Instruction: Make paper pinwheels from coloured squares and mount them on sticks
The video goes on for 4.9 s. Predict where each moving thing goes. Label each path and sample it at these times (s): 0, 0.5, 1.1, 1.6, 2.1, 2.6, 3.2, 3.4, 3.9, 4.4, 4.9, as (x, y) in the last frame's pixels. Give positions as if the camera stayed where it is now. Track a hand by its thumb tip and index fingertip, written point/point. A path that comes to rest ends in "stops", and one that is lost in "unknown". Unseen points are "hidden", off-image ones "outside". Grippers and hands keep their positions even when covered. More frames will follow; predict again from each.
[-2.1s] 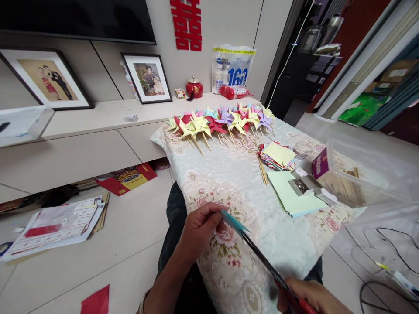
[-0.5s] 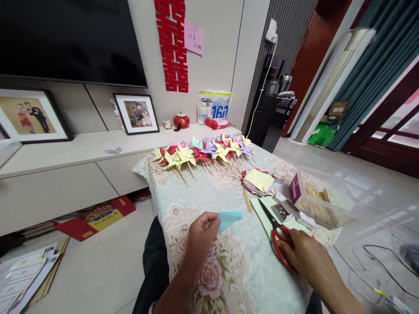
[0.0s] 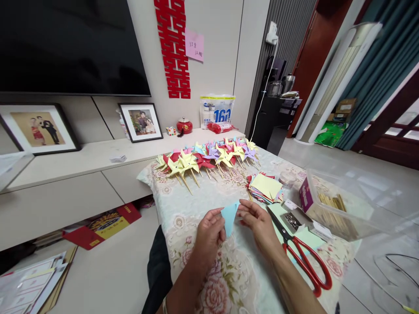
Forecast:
light blue paper square: (230, 215) (233, 219) (233, 223) (234, 226) (232, 228) (230, 228) (229, 231) (232, 227) (232, 236) (224, 227) (228, 223)
left hand: (228, 216)/(225, 211) (229, 218)/(228, 211) (242, 234)/(230, 211) (234, 232)/(232, 216) (230, 225)/(228, 219) (227, 221)/(227, 218) (229, 223)/(227, 229) (229, 225)/(226, 225) (230, 228)/(228, 220) (227, 223)/(223, 216) (229, 226)/(227, 216)

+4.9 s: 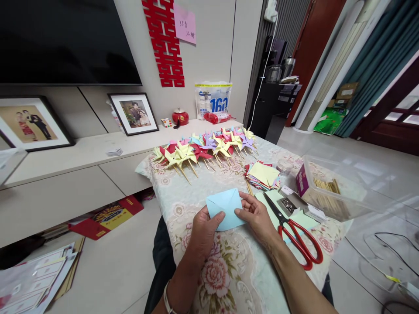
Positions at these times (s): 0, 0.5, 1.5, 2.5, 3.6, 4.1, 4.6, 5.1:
light blue paper square: (225, 209) (231, 222) (228, 202) (225, 200) (224, 199) (226, 200) stops
left hand: (226, 212)/(225, 203) (231, 219)/(230, 209) (225, 206)/(227, 199) (227, 199)/(223, 197) (226, 203)/(222, 200) (228, 206)/(225, 205) (229, 208)/(227, 207) (231, 208)/(229, 208)
right hand: (235, 210)/(235, 194) (239, 207)/(235, 196) (234, 205)/(234, 199) (247, 198)/(249, 195) (229, 214)/(229, 218) (230, 211)/(234, 217) (231, 211)/(236, 217) (232, 210)/(237, 216)

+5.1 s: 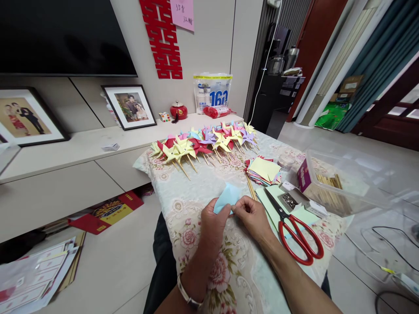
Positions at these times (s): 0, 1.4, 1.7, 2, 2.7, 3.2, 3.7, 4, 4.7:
light blue paper square: (227, 198) (229, 216) (230, 216) (233, 209) (231, 210) (231, 210) (217, 204) (214, 203) (217, 205)
left hand: (231, 204)/(229, 204) (225, 215)/(225, 208) (227, 214)/(227, 205) (233, 208)/(232, 203) (233, 212)/(231, 206) (234, 212)/(233, 207) (219, 204)/(218, 203) (216, 204)/(212, 204) (221, 209)/(217, 212)
right hand: (232, 206)/(238, 212) (229, 215)/(231, 190) (230, 214)/(233, 189) (233, 208)/(238, 186) (234, 206)/(236, 188) (232, 210)/(237, 187) (240, 200)/(239, 195) (229, 214)/(224, 212) (225, 218)/(227, 222)

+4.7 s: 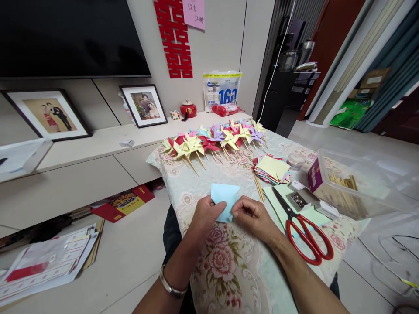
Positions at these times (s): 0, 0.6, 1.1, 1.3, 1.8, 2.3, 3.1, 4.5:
light blue paper square: (225, 200) (222, 201) (225, 201) (226, 201) (227, 203) (228, 203) (230, 206) (237, 212)
left hand: (229, 204)/(224, 206) (226, 203)/(223, 205) (230, 206)/(226, 209) (231, 206)/(227, 209) (232, 207)/(228, 210) (235, 208)/(231, 210) (231, 211)/(229, 213) (234, 201)/(233, 205)
right hand: (232, 212)/(233, 217) (232, 212)/(229, 214) (233, 212)/(238, 216) (234, 211)/(239, 216) (235, 212)/(239, 216) (236, 212)/(240, 216) (247, 196)/(247, 192) (240, 213)/(237, 186)

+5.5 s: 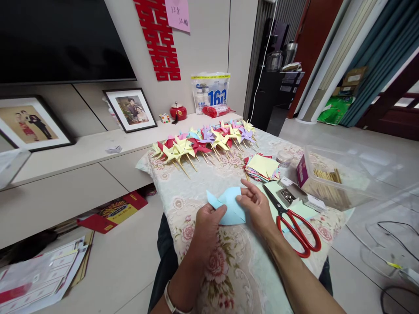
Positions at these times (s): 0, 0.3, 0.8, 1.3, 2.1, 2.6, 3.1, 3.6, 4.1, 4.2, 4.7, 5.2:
left hand: (230, 204)/(230, 202) (230, 207)/(231, 203) (232, 210)/(232, 209) (232, 211)/(232, 211) (232, 210)/(232, 209) (233, 210)/(233, 209) (234, 210)/(234, 209) (232, 210)/(233, 208) (231, 212)/(230, 213) (231, 211)/(230, 213) (232, 209)/(232, 207) (228, 210)/(231, 208)
right hand: (237, 197)/(240, 181) (239, 195)/(238, 196) (230, 204)/(232, 206) (230, 204)/(233, 208) (230, 204)/(233, 209) (231, 203)/(234, 208) (231, 203)/(234, 208) (230, 203)/(233, 209) (230, 205)/(233, 210) (230, 205)/(233, 210) (230, 204)/(233, 209) (234, 198)/(233, 190)

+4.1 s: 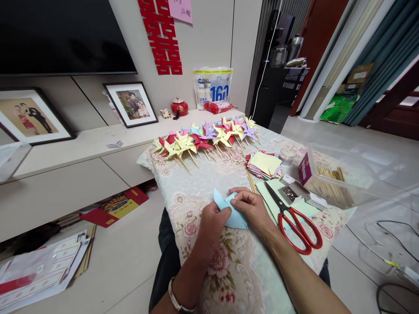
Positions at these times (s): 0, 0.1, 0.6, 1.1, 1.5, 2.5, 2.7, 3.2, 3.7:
light blue paper square: (230, 210) (230, 210) (231, 209) (230, 208) (227, 206) (227, 205) (221, 201) (216, 200) (217, 201)
left hand: (233, 208)/(232, 210) (233, 207)/(232, 209) (234, 206)/(234, 204) (231, 206)/(233, 205) (228, 204)/(230, 202) (228, 204)/(228, 203) (221, 200)/(220, 199) (218, 201)/(216, 203) (218, 203)/(215, 206)
right hand: (232, 202)/(235, 207) (232, 201)/(235, 206) (232, 200)/(235, 205) (236, 194)/(235, 186) (236, 193)/(238, 179) (233, 199)/(240, 176) (236, 196)/(237, 187) (226, 210)/(219, 211) (225, 212)/(217, 214)

